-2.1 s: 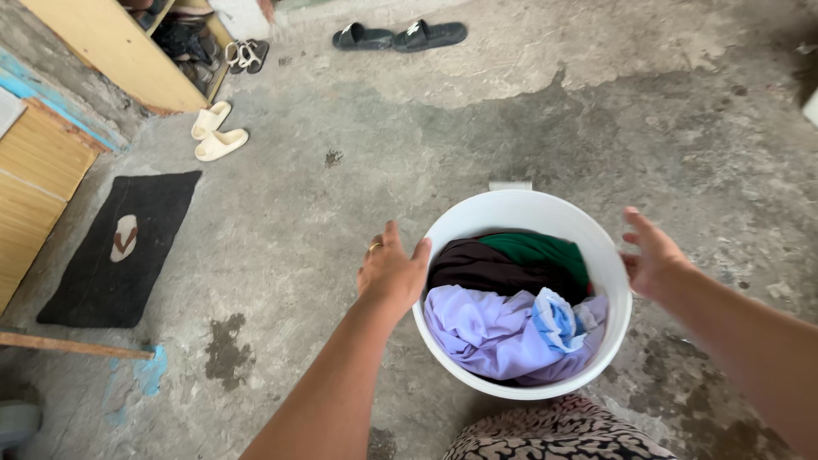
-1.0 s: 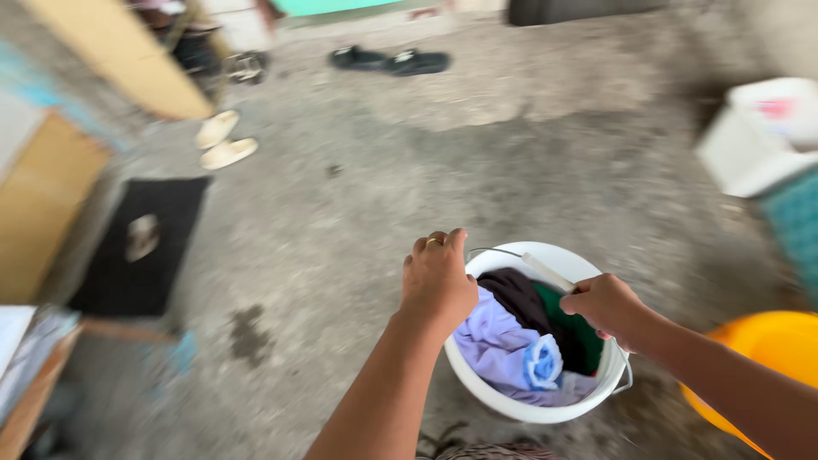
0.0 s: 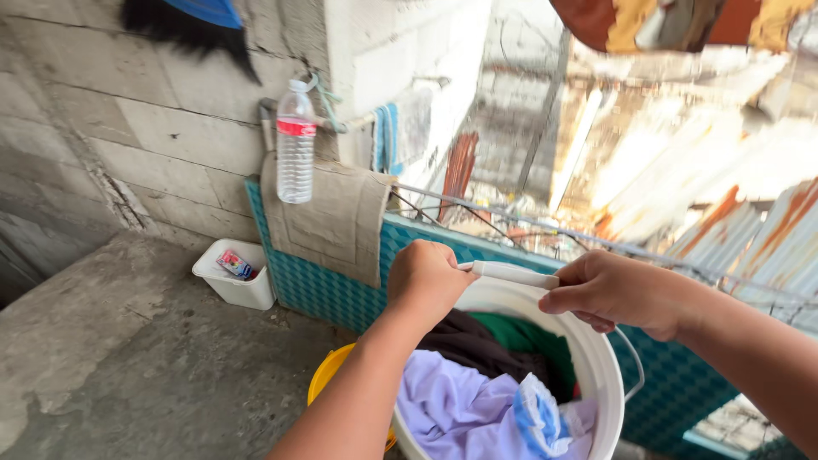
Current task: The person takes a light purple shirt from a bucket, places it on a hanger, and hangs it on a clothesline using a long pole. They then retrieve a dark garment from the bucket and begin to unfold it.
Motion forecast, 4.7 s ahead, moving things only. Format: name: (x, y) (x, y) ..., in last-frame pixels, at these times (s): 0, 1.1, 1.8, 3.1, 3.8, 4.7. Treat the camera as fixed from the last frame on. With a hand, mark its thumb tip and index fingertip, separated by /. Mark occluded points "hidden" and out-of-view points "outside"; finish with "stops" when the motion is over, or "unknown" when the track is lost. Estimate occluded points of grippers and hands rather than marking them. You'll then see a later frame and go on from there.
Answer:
white plastic bucket: (509, 377) (529, 339) (546, 339) (520, 368) stops
light purple shirt: (486, 411) (517, 360) (532, 357) (508, 384) (552, 243) (579, 273)
left hand: (478, 274)/(452, 281) (525, 273)/(498, 271) (540, 279)/(515, 274) (439, 301)/(422, 275) (504, 258)/(462, 225) (528, 158)/(524, 158)
right hand: (542, 304)/(556, 321) (574, 286)/(571, 292) (584, 293)/(584, 301) (538, 392)/(537, 371) (615, 204)/(615, 192) outside

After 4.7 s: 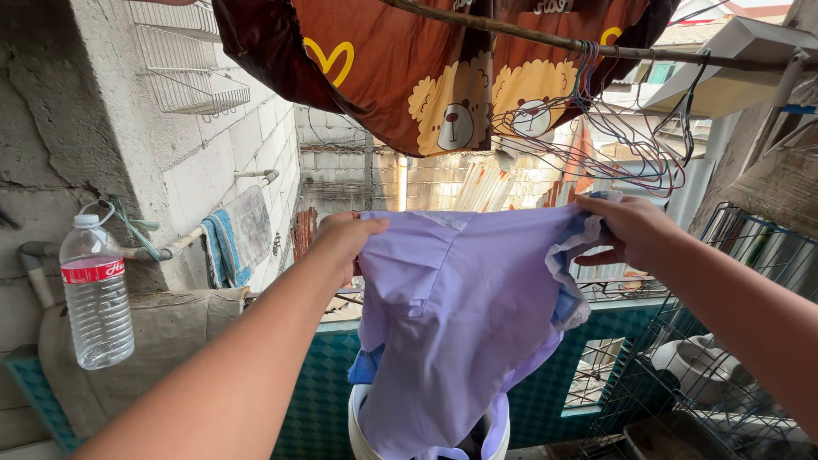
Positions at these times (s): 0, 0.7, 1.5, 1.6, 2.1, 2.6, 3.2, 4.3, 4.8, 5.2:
light purple shirt: (454, 313) (451, 287) (451, 314) (450, 304) (467, 331) (491, 320) (473, 322) (499, 336) (458, 322) (464, 347)
left hand: (383, 225)/(379, 224) (332, 191)/(333, 186) (451, 195)/(438, 200) (451, 196)/(435, 199) (437, 271)/(401, 288) (498, 356)/(445, 295) (433, 276)/(425, 289) (510, 300)/(479, 280) (432, 241)/(437, 249) (450, 246)/(452, 248)
right hand: (579, 200)/(579, 212) (612, 172)/(605, 178) (499, 339)/(485, 281) (483, 345)/(469, 311) (517, 252)/(506, 260) (506, 210)/(496, 220) (534, 210)/(528, 211) (507, 208)/(497, 218) (523, 217)/(544, 211) (480, 251)/(470, 269)

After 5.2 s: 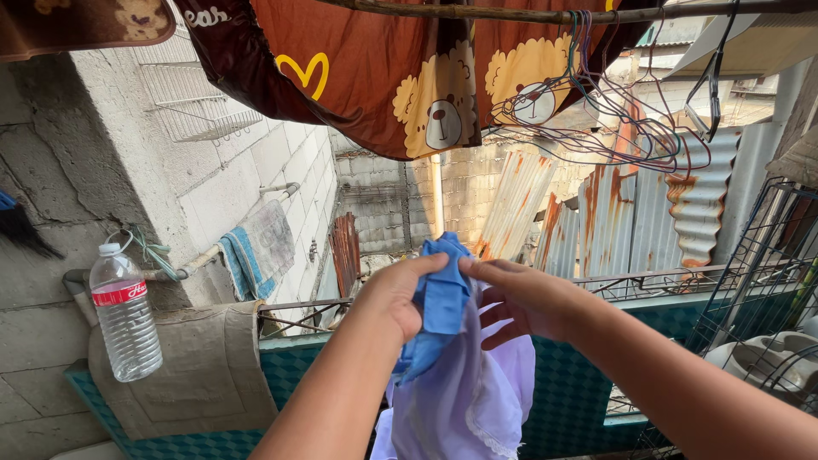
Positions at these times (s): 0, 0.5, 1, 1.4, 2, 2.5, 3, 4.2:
light purple shirt: (458, 364) (471, 351) (468, 372) (467, 363) (520, 345) (467, 356) (437, 361) (483, 357)
left hand: (443, 256)/(448, 258) (370, 273)/(376, 281) (445, 227)/(461, 236) (396, 212)/(407, 219) (510, 333)/(475, 324) (420, 224)/(433, 232) (419, 205)/(439, 223) (499, 216)/(508, 231)
right hand: (468, 262)/(466, 280) (596, 257)/(584, 249) (513, 336)/(500, 328) (495, 320)/(488, 325) (510, 183)/(501, 185) (494, 265)/(497, 255) (484, 266)/(464, 270) (458, 338)/(445, 341)

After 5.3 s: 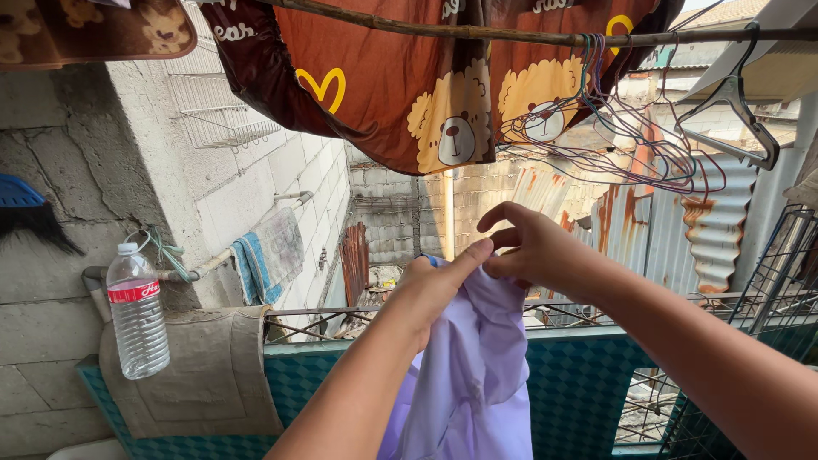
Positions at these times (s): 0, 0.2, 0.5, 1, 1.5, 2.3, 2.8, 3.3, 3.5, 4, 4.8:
light purple shirt: (467, 371) (464, 370) (445, 368) (449, 370) (449, 375) (453, 366) (468, 365) (461, 369) (474, 368) (478, 373) (465, 352)
left hand: (479, 248)/(437, 274) (461, 276)/(441, 277) (410, 268)/(399, 273) (446, 276)/(435, 276) (446, 281)/(434, 278) (431, 287)/(418, 293) (456, 239)/(462, 292) (448, 270)/(454, 275) (464, 274)/(469, 280) (459, 279)/(461, 288) (462, 331)/(460, 324)
right hand: (489, 267)/(480, 230) (468, 295)/(471, 243) (474, 273)/(463, 266) (471, 298)/(459, 264) (477, 307)/(464, 306) (527, 237)/(541, 241) (512, 245)/(518, 239) (487, 296)/(501, 295) (506, 293)/(510, 283) (503, 294)/(491, 294) (553, 223)/(543, 223)

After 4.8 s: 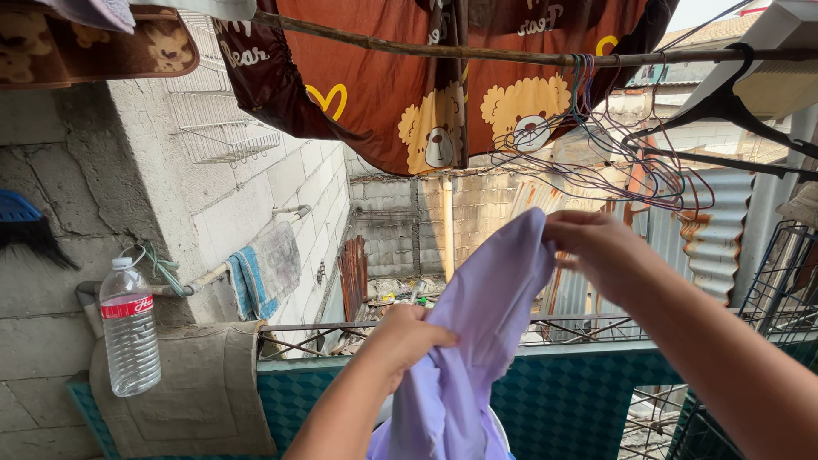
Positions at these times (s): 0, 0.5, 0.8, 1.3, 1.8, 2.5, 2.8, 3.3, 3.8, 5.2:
light purple shirt: (458, 358) (423, 370) (443, 368) (451, 350) (427, 351) (449, 348) (436, 348) (466, 330) (510, 315) (469, 349)
left hand: (454, 337)/(453, 330) (429, 291)/(433, 286) (442, 311)/(455, 299) (470, 295)/(455, 278) (421, 292)/(414, 300) (426, 279)/(413, 279) (400, 200)/(404, 196) (440, 199)/(437, 187) (492, 325)/(468, 319) (494, 248)/(490, 236)
right hand: (541, 232)/(533, 232) (556, 274)/(553, 293) (520, 296)/(502, 319) (502, 275)/(516, 261) (553, 221)/(557, 216) (582, 207)/(583, 201) (552, 266)/(570, 240) (507, 237)/(496, 245) (510, 175)/(497, 177) (453, 320)/(447, 332)

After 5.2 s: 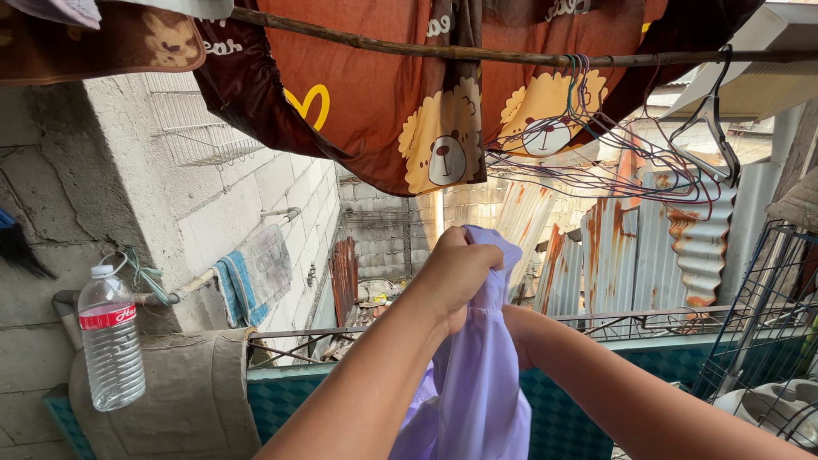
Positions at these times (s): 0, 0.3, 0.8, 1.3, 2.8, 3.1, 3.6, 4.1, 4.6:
light purple shirt: (473, 364) (462, 357) (456, 343) (438, 363) (458, 375) (452, 375) (424, 323) (455, 345) (439, 358)
left hand: (501, 258)/(496, 244) (463, 266)/(458, 255) (442, 262)/(365, 259) (433, 280)/(423, 285) (466, 283)/(457, 301) (470, 276)/(464, 292) (383, 290)/(360, 284) (453, 232)/(464, 252) (438, 260)/(443, 270)
right hand: (454, 331)/(448, 343) (457, 336)/(443, 341) (520, 237)/(496, 209) (455, 304)/(448, 280) (486, 321)/(476, 324) (472, 329)/(453, 330) (558, 200)/(570, 195) (466, 266)/(465, 249) (482, 280)/(469, 276)

